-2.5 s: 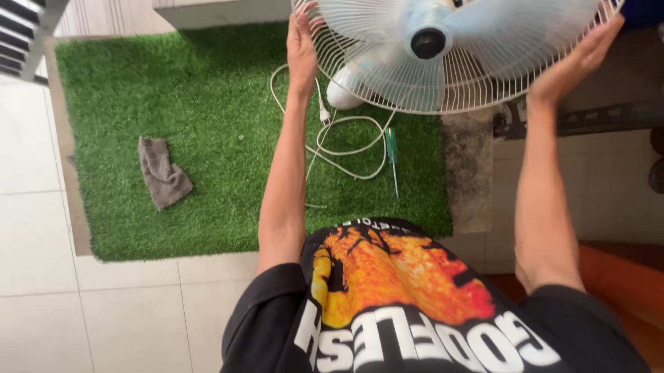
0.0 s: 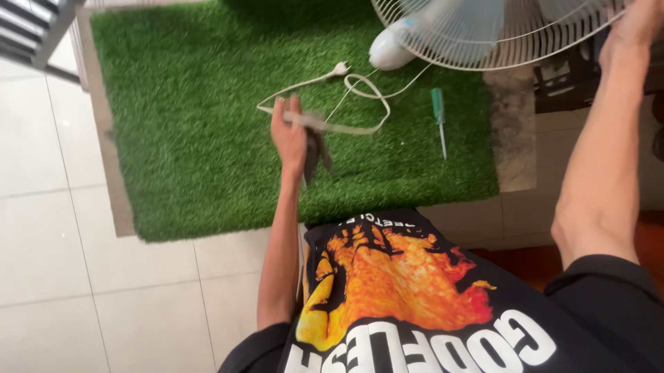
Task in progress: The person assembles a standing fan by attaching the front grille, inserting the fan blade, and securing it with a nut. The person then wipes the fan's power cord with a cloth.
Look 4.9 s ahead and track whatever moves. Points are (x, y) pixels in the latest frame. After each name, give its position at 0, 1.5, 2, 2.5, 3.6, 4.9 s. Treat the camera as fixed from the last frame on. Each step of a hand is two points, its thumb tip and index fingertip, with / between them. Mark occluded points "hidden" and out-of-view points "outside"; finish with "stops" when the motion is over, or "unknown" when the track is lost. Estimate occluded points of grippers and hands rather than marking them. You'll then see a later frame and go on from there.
white electric fan: (488, 23) outside outside outside (550, 22) (550, 22)
gray cloth: (314, 148) outside (443, 4) (444, 33) (453, 133) (453, 114)
white power cord with plug: (337, 109) outside outside (440, 9) (395, 181) (437, 127)
left hand: (296, 103)/(299, 114) outside outside outside/(413, 1) (297, 176)/(309, 176) (415, 142)/(417, 136)
right hand: outside outside outside outside (464, 119)/(447, 121) (457, 119)/(442, 113)

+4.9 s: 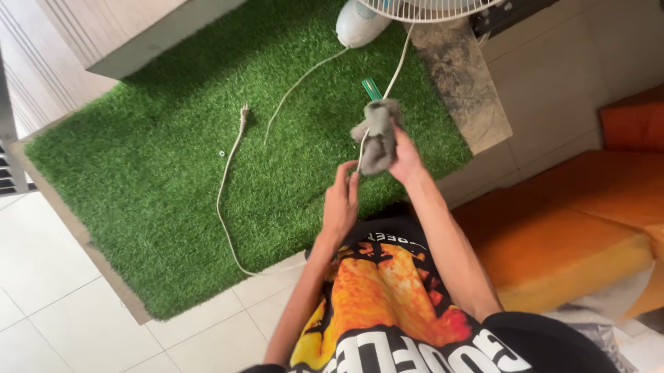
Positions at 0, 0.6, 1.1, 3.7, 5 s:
gray cloth: (378, 135) (376, 97) (393, 87) (350, 208) (349, 165)
white power cord with plug: (358, 171) (368, 181) (371, 178) (367, 140) (347, 104)
left hand: (354, 174)/(355, 164) (365, 187)/(366, 179) (367, 187)/(371, 189) unknown
right hand: (396, 119)/(379, 115) (394, 88)/(382, 87) (407, 80)/(400, 82) (352, 200)/(339, 192) (366, 153)/(352, 149)

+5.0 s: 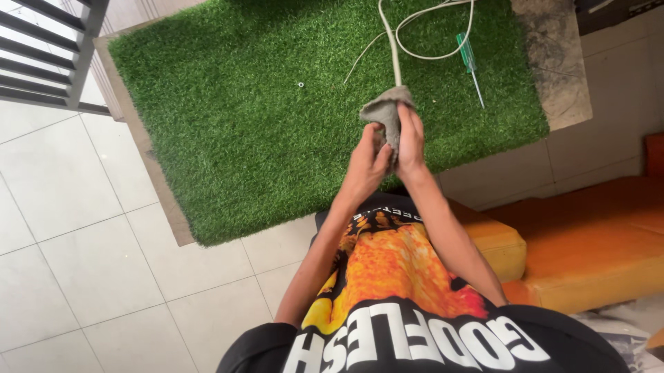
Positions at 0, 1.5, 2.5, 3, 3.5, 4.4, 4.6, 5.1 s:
gray cloth: (386, 114) (431, 101) (417, 111) (479, 52) (427, 125) (466, 113) (463, 112) (450, 96)
white power cord with plug: (399, 47) (392, 151) (361, 144) (349, 166) (344, 138) (392, 77) (393, 88) (415, 91)
left hand: (390, 147)/(383, 127) (366, 149)/(358, 145) (350, 142)/(364, 140) (289, 169)/(304, 172) (303, 131)/(325, 134) (392, 65)/(398, 70) (396, 76)/(408, 81) (413, 65)/(424, 76)
right hand: (406, 104)/(392, 99) (440, 98)/(423, 86) (415, 119)/(401, 110) (474, 62)/(455, 56) (414, 110)/(400, 112) (486, 93)/(474, 87) (477, 86)/(467, 84) (410, 125)/(409, 108)

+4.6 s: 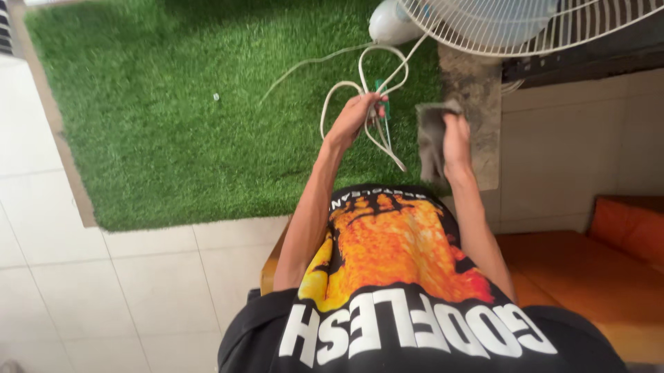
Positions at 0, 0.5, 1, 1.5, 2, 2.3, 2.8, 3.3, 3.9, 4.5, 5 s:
gray cloth: (432, 139) (421, 122) (421, 122) (421, 122) (421, 122) (421, 122) (421, 122) (435, 143) (357, 122) (383, 97) (405, 44)
white power cord with plug: (371, 104) (391, 112) (393, 93) (388, 106) (402, 85) (409, 77) (445, 62) stops
thin white pull string: (306, 62) (306, 62) (306, 62) (306, 62) (306, 62) (306, 62) (306, 62) (342, 78) (378, 72) (393, 77) (389, 88)
left hand: (376, 93)/(387, 99) (393, 86)/(401, 98) (402, 100)/(402, 112) (386, 89)/(387, 103) (402, 99)/(402, 100) (396, 100)/(364, 83) (335, 97)/(338, 95) (301, 100)/(300, 102) (359, 128)/(359, 136) (366, 129)/(366, 137) (368, 135)/(370, 140)
right hand: (447, 116)/(440, 113) (383, 142)/(383, 125) (408, 133)/(414, 129) (387, 143)/(393, 116) (407, 118)/(411, 113) (429, 99)/(431, 80) (432, 126)/(477, 94) (434, 155)/(443, 138) (368, 113)/(361, 121) (384, 93)/(378, 97) (419, 30)/(412, 34)

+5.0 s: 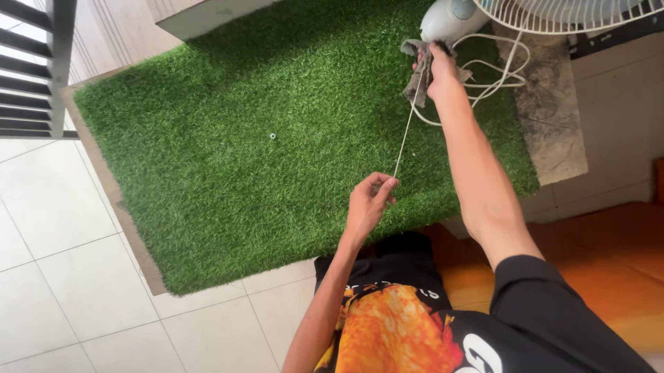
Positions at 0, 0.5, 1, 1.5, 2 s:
gray cloth: (418, 73) (402, 178) (404, 185) (405, 206) (405, 206)
white power cord with plug: (482, 75) (482, 75) (482, 75) (432, 138) (432, 130)
thin white pull string: (408, 130) (420, 109) (395, 105) (382, 109) hidden
left hand: (392, 181)/(395, 184) (390, 167)/(387, 168) (390, 127)/(392, 127) (398, 146)/(398, 133) (402, 129)/(403, 121)
right hand: (431, 43)/(424, 48) (399, 159)/(389, 163) (395, 191)/(405, 190) (412, 156)/(421, 149) (417, 128)/(423, 122)

